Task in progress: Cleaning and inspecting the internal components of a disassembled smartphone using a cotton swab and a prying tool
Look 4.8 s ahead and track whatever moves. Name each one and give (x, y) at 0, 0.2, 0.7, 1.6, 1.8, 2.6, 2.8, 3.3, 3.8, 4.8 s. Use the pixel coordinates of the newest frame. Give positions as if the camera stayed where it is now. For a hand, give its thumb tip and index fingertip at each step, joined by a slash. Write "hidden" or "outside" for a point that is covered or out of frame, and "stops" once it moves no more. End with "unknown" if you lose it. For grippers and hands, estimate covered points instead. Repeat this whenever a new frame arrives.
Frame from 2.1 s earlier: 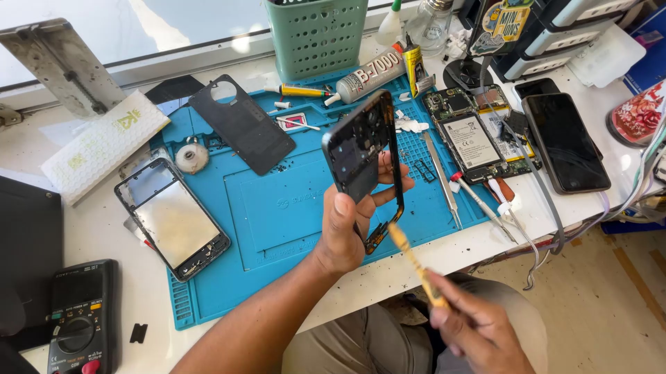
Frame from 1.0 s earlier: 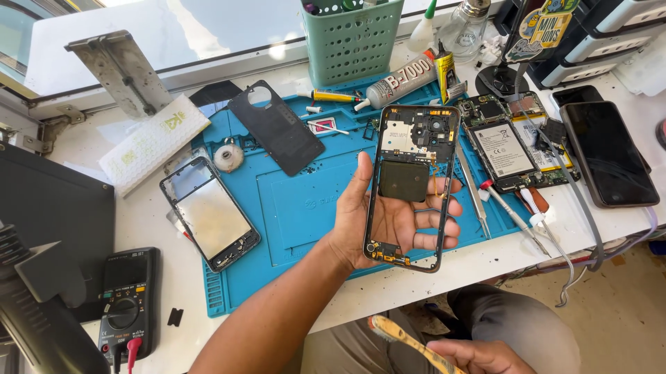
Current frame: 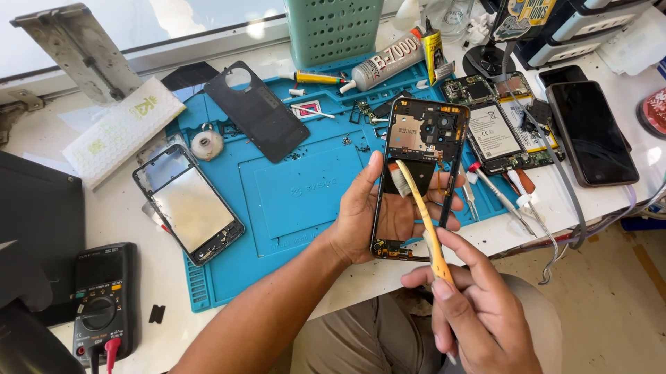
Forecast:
black smartphone housing frame: (419, 181) (419, 181) (426, 187) (340, 154) (325, 155) (356, 165) (365, 167) (416, 203) (430, 222) (432, 229)
yellow-orange toothbrush: (427, 221) (423, 220) (430, 238) (492, 144) (473, 134) (463, 133) stops
white cotton swab: (381, 121) (381, 121) (381, 121) (381, 121) (381, 121) (399, 114) (404, 112) (524, 163) (517, 185) (518, 195)
left hand: (378, 153)/(464, 181) (379, 155)/(462, 183) (386, 162)/(465, 187) (307, 156)/(359, 127) (299, 161)/(341, 128) (329, 158)/(371, 136) (337, 160)/(384, 138) (388, 169)/(454, 176) (409, 187)/(470, 216) (416, 191)/(476, 222)
right hand: (442, 282)/(435, 232) (434, 278)/(430, 228) (439, 296)/(434, 246) (489, 174)/(489, 159) (474, 165)/(473, 151) (398, 120)/(399, 122) (418, 115)/(418, 118) (525, 177)/(512, 156) (518, 179)/(515, 174) (520, 189)/(518, 182)

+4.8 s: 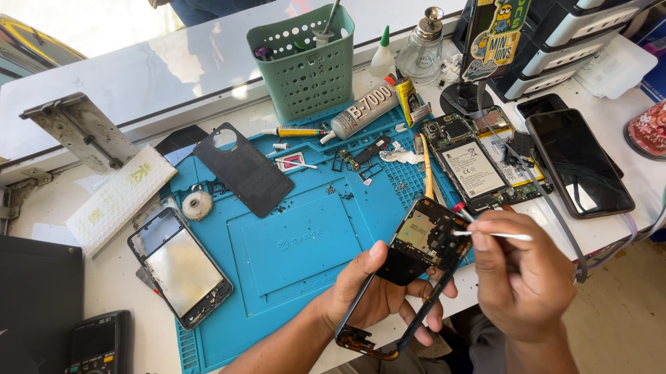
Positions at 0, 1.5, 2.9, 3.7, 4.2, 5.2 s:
white cotton swab: (492, 235) (476, 245) (512, 264) (493, 257) (484, 256) (539, 278)
left hand: (382, 242)/(452, 266) (390, 245)/(450, 271) (380, 238)/(453, 266) (389, 247)/(454, 267) (391, 244)/(452, 273) (384, 251)/(457, 278)
right hand: (483, 235)/(481, 228) (470, 236)/(464, 237) (494, 250)/(502, 250) (478, 250)/(480, 248) (472, 248)/(473, 247) (514, 269)/(526, 266)

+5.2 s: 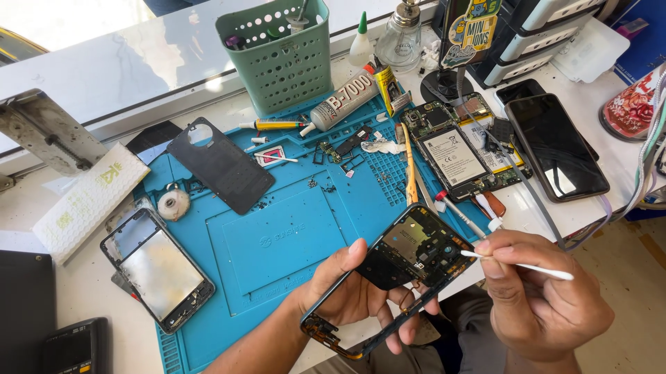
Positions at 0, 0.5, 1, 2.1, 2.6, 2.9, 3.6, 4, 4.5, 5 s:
black smartphone housing frame: (389, 282) (445, 300) (442, 308) (439, 301) (438, 296) (432, 284) (433, 284) (436, 286) (431, 279) (416, 266)
white cotton swab: (517, 265) (613, 216) (604, 214) (586, 215) (579, 219) (563, 220) (509, 225) (496, 215) (510, 228) (512, 185)
left hand: (365, 243)/(439, 268) (465, 362)/(469, 267) (467, 359)/(477, 288) (461, 346)/(455, 271) (461, 341)/(454, 267) (459, 328)/(440, 253) (457, 326)/(442, 257) (456, 328)/(441, 258) (452, 322)/(435, 250) (444, 306)/(417, 234)
right hand: (494, 256)/(505, 253) (593, 218)/(600, 219) (585, 218)/(593, 218) (568, 219)/(578, 215) (560, 224)/(568, 215) (548, 229)/(552, 216) (507, 241)/(500, 229) (499, 251)/(487, 234) (498, 239)/(495, 232) (496, 182)/(506, 177)

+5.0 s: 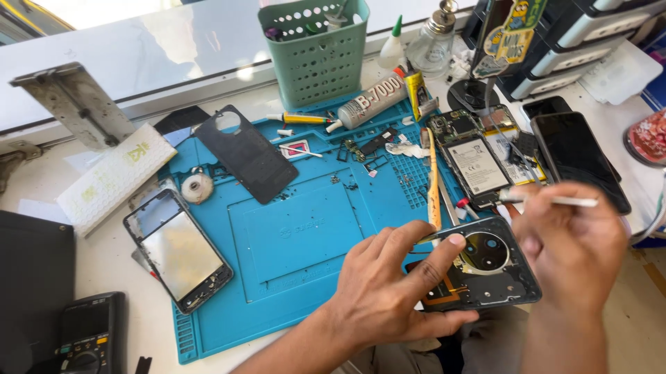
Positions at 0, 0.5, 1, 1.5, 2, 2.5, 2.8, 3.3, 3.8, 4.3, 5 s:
black smartphone housing frame: (453, 271) (453, 292) (451, 282) (447, 273) (398, 239) (397, 238) (400, 244) (397, 248) stops
white cotton swab: (549, 199) outside (457, 0) (483, 64) (529, 180) (482, 200) (469, 197) (465, 198) (473, 201) stops
left hand: (478, 313)/(458, 239) (472, 335)/(468, 260) (465, 325)/(463, 248) (465, 321)/(450, 232) (372, 218)/(427, 207) (366, 206)/(436, 215) (371, 213)/(439, 220) (374, 213)/(439, 217) (380, 214)/(445, 233) (379, 212)/(441, 221) (380, 213)/(443, 225)
right hand: (533, 195)/(542, 191) outside (456, 24)/(463, 29) outside (532, 180)/(549, 149) (476, 202)/(501, 178) (467, 200)/(488, 177) (459, 197)/(463, 190) (462, 198)/(474, 197) (459, 195)/(472, 195) (460, 200)/(472, 197)

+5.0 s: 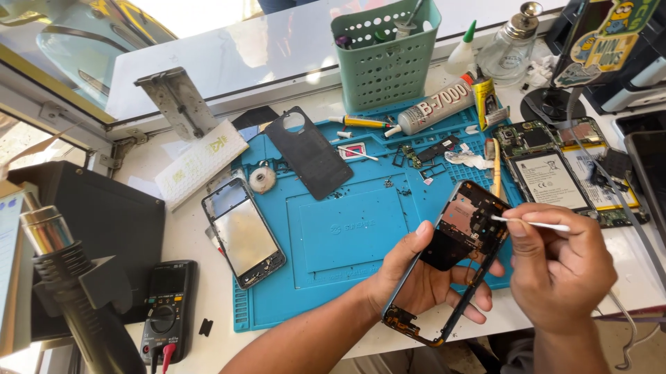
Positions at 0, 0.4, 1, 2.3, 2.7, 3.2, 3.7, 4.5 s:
white cotton swab: (531, 223) (529, 220) (525, 221) (524, 228) (525, 227) (528, 229) (525, 231) (518, 232)
right hand: (519, 219)/(534, 216) (518, 217)/(533, 217) (510, 210)/(520, 221) (509, 222)/(528, 225) (513, 222)/(531, 225) (516, 224)/(534, 224) (513, 227)/(530, 224) (507, 223)/(523, 231)

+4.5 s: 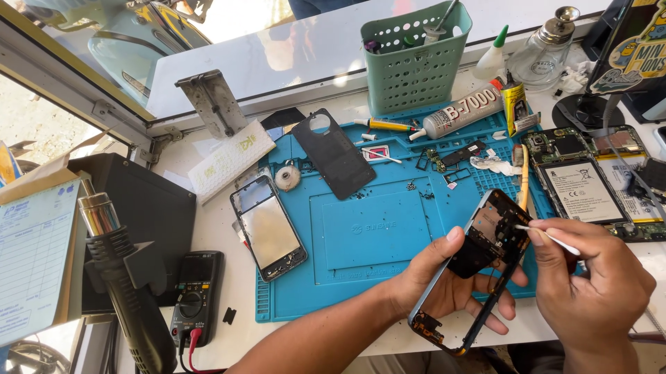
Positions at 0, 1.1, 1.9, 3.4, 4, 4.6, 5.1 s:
white cotton swab: (548, 238) (554, 237) (554, 238) (558, 244) (565, 245) (563, 248) (562, 251)
right hand: (536, 229)/(553, 237) (537, 233)/(556, 230) (545, 235)/(550, 231) (547, 241)/(560, 241) (551, 242)/(561, 239) (546, 248)/(558, 241) (547, 249)/(552, 245)

